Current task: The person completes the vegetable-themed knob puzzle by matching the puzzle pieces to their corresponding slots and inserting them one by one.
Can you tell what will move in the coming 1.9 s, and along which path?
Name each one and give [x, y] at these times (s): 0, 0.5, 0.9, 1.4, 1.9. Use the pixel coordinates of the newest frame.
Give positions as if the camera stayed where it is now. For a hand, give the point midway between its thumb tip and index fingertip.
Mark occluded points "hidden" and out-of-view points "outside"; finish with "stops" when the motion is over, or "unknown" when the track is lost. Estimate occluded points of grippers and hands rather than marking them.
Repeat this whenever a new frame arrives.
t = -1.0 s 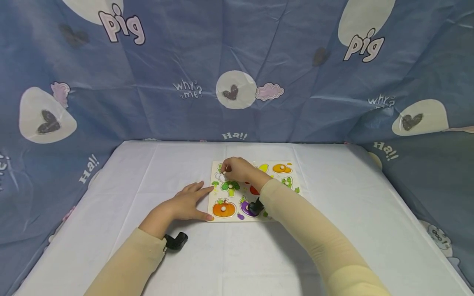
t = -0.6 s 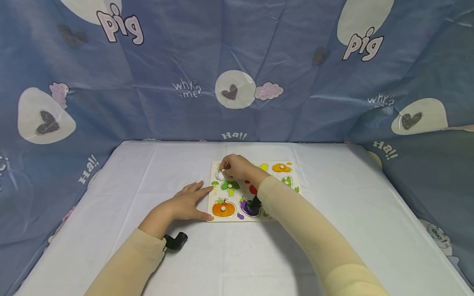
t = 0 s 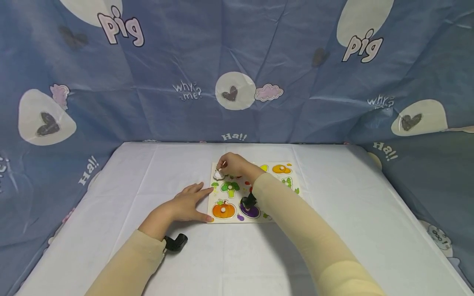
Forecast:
right hand: [215, 172] [215, 174] [217, 173] [229, 170] [254, 167]

